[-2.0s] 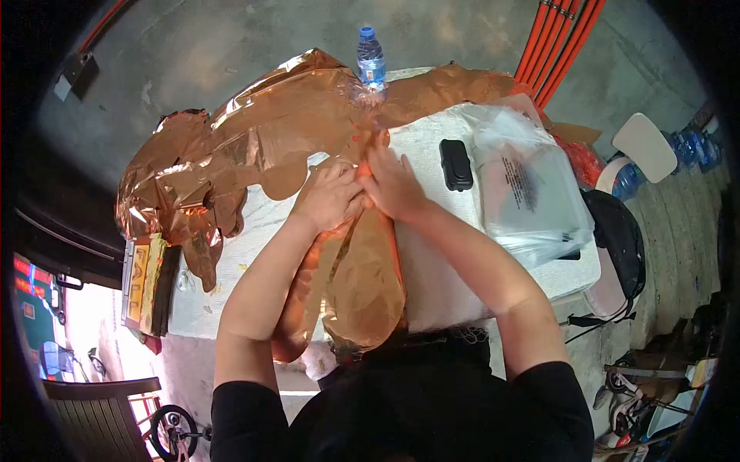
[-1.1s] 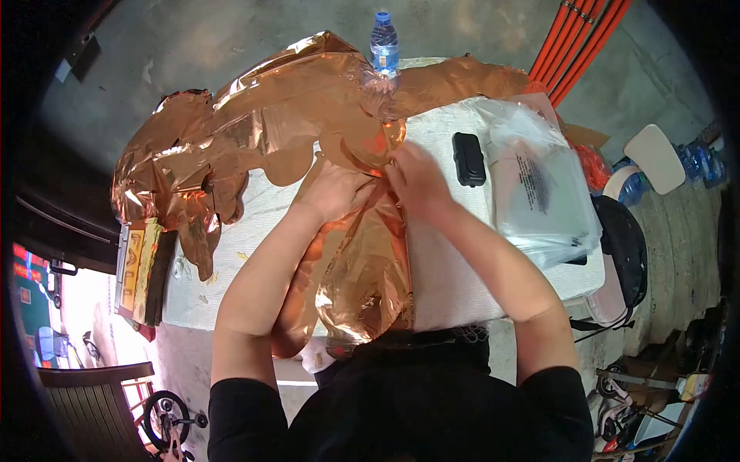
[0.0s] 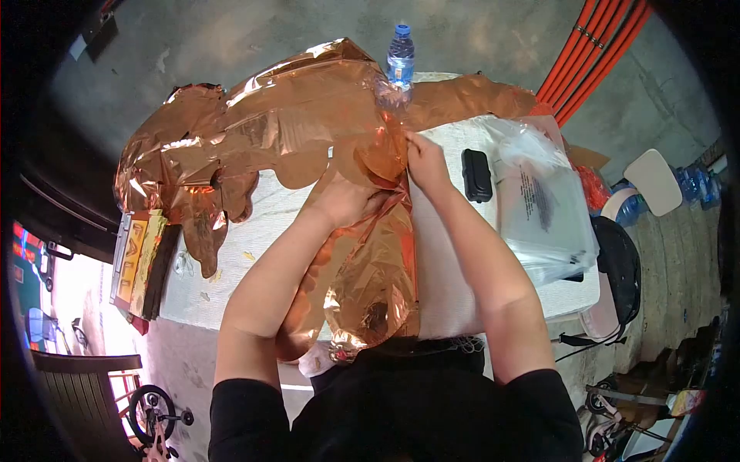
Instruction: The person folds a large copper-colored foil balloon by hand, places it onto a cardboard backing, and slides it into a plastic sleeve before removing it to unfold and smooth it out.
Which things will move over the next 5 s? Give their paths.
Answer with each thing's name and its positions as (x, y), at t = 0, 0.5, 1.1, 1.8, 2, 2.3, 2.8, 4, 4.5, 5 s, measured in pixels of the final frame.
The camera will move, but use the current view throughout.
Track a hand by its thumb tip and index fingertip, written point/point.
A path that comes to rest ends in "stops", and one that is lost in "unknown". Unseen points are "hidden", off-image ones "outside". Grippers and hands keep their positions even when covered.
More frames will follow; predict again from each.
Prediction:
copper foil balloon: (364, 239) (362, 245) (363, 240) (364, 242) (365, 241) (365, 251) (357, 254) (357, 252) (360, 247) (364, 240)
left hand: (378, 197)/(385, 185) (376, 199)/(368, 198) (380, 198)/(385, 187) (381, 197)/(385, 186) (387, 192)/(390, 179) (381, 196)/(384, 186) (376, 197)/(379, 185) (374, 185)/(378, 179) (391, 192)/(400, 175) (392, 168)/(398, 147)
right hand: (406, 141)/(402, 132) (378, 188)/(385, 160) (384, 108)/(390, 113) (394, 90)/(410, 59) (398, 175)/(402, 141) (386, 230)/(401, 189) (374, 276)/(376, 228) (376, 267)/(383, 215) stops

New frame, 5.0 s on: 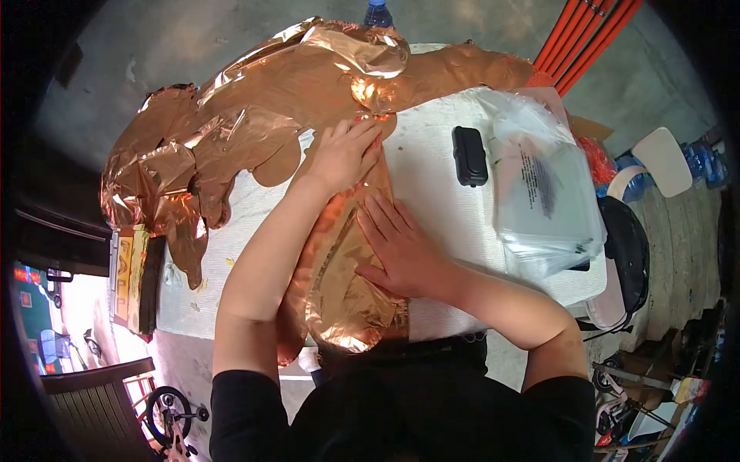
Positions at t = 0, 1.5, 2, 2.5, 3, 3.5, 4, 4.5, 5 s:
copper foil balloon: (347, 237) (335, 255) (325, 260) (325, 258) (333, 262) (334, 246) (329, 254) (346, 252) (341, 252)
left hand: (374, 153)/(379, 129) (311, 282)/(305, 241) (277, 337)/(248, 323) (252, 331)/(230, 309) (274, 333)/(257, 322) (274, 266)/(256, 226) (269, 335)/(239, 268) (375, 346)/(369, 282) (308, 280)/(298, 241)
right hand: (359, 268)/(364, 211) (363, 298)/(354, 224) (363, 294)/(354, 223) (364, 295)/(354, 222) (365, 294)/(353, 224) (363, 294)/(353, 226) (365, 295)/(342, 239) (369, 286)/(346, 233) (373, 279)/(341, 238)

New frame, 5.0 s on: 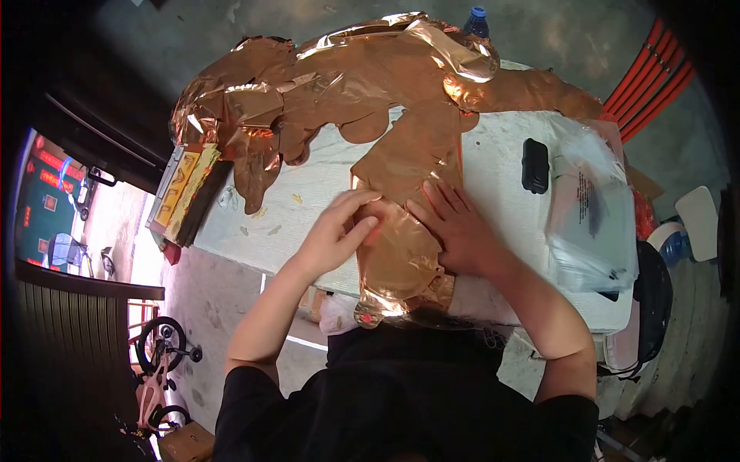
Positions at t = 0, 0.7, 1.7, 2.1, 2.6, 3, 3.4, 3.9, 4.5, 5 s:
copper foil balloon: (408, 214) (410, 215) (417, 215) (415, 215) (414, 213) (417, 211) (415, 214) (413, 215) (410, 219) (388, 223)
left hand: (374, 227)/(374, 191) (386, 298)/(408, 257) (406, 266)/(414, 220) (384, 236)/(409, 219) (388, 238)/(397, 202) (394, 238)/(398, 192) (396, 205)/(393, 167) (380, 214)/(379, 175) (349, 275)/(348, 265) (313, 279)/(313, 279)
right hand: (427, 251)/(411, 202) (421, 250)/(411, 202) (429, 238)/(420, 191) (425, 239)/(415, 196) (427, 239)/(412, 200) (426, 243)/(424, 188) unknown

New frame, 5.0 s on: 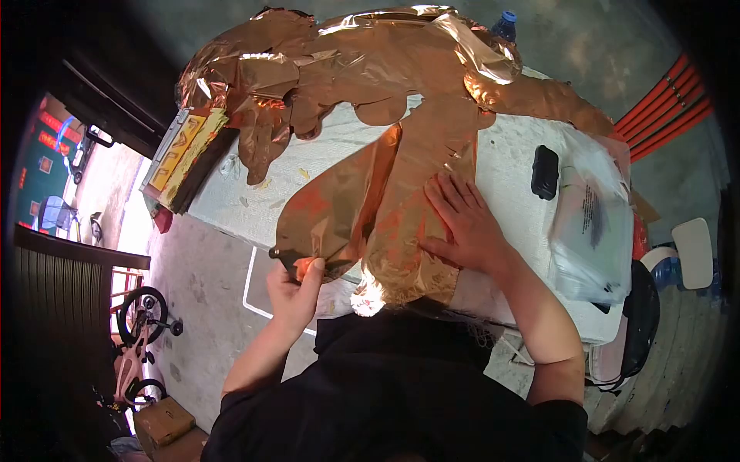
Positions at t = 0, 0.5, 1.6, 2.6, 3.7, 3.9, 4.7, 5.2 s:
copper foil balloon: (399, 208) (401, 209) (400, 208) (424, 206) stops
left hand: (317, 258)/(316, 259) (330, 273)/(326, 260) (373, 271)/(358, 245) (380, 276)/(402, 225) (399, 240)/(416, 191) (401, 244)/(419, 192) (414, 190)/(421, 147) (419, 167)/(425, 126)
right hand: (424, 242)/(429, 184) (423, 243)/(428, 187) (422, 243)/(429, 187) (429, 237)/(429, 189) (436, 226)/(438, 181) (436, 222)/(438, 176) (428, 242)/(429, 189) (429, 242)/(429, 188)

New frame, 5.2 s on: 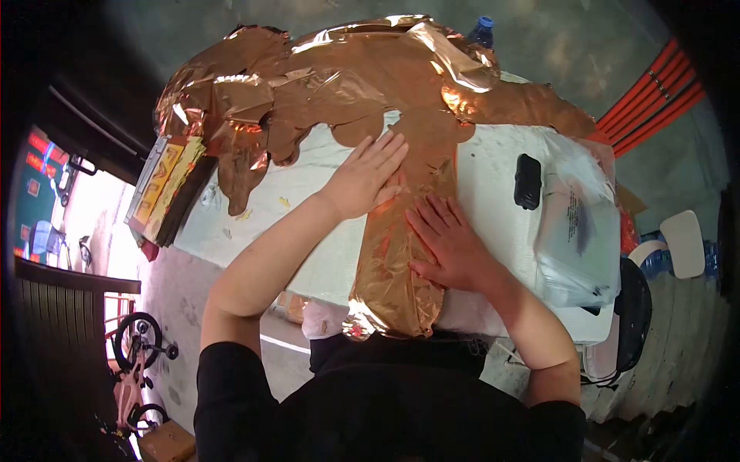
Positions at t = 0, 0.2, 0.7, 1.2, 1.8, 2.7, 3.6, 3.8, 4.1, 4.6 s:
copper foil balloon: (405, 225) (406, 228) (402, 231) (407, 236) (414, 235) (411, 211) (414, 185) (413, 189) (413, 190) (414, 197)
left hand: (398, 188)/(403, 146) (390, 237)/(402, 198) (379, 311)/(394, 259) (350, 310)/(379, 261) (377, 261)/(398, 248) (391, 237)/(402, 212) (395, 259)/(414, 221) (396, 268)/(414, 230) (395, 266)/(414, 230) (400, 268)/(409, 239)

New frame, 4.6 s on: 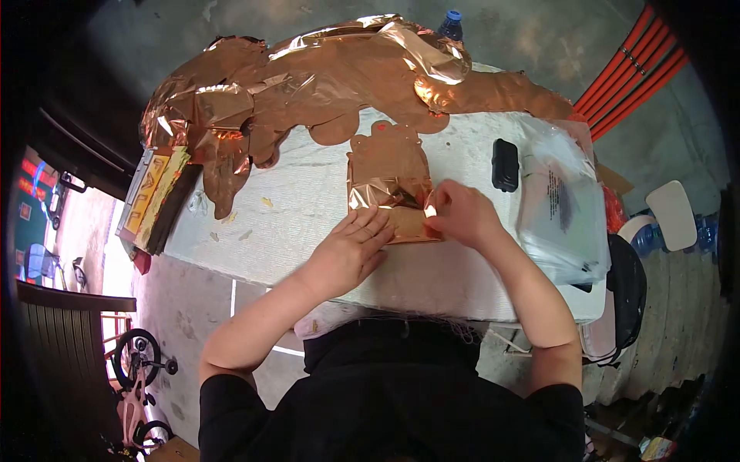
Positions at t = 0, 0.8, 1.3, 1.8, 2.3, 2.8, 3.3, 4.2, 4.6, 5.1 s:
left hand: (382, 257)/(389, 228) (340, 207)/(347, 188) (342, 203)/(354, 188) (344, 192)/(352, 172) (356, 190)/(350, 160) (351, 181)/(347, 156) (359, 232)/(374, 204) (362, 216)/(369, 184) stops
right hand: (433, 218)/(441, 205) (392, 221)/(398, 175) stops

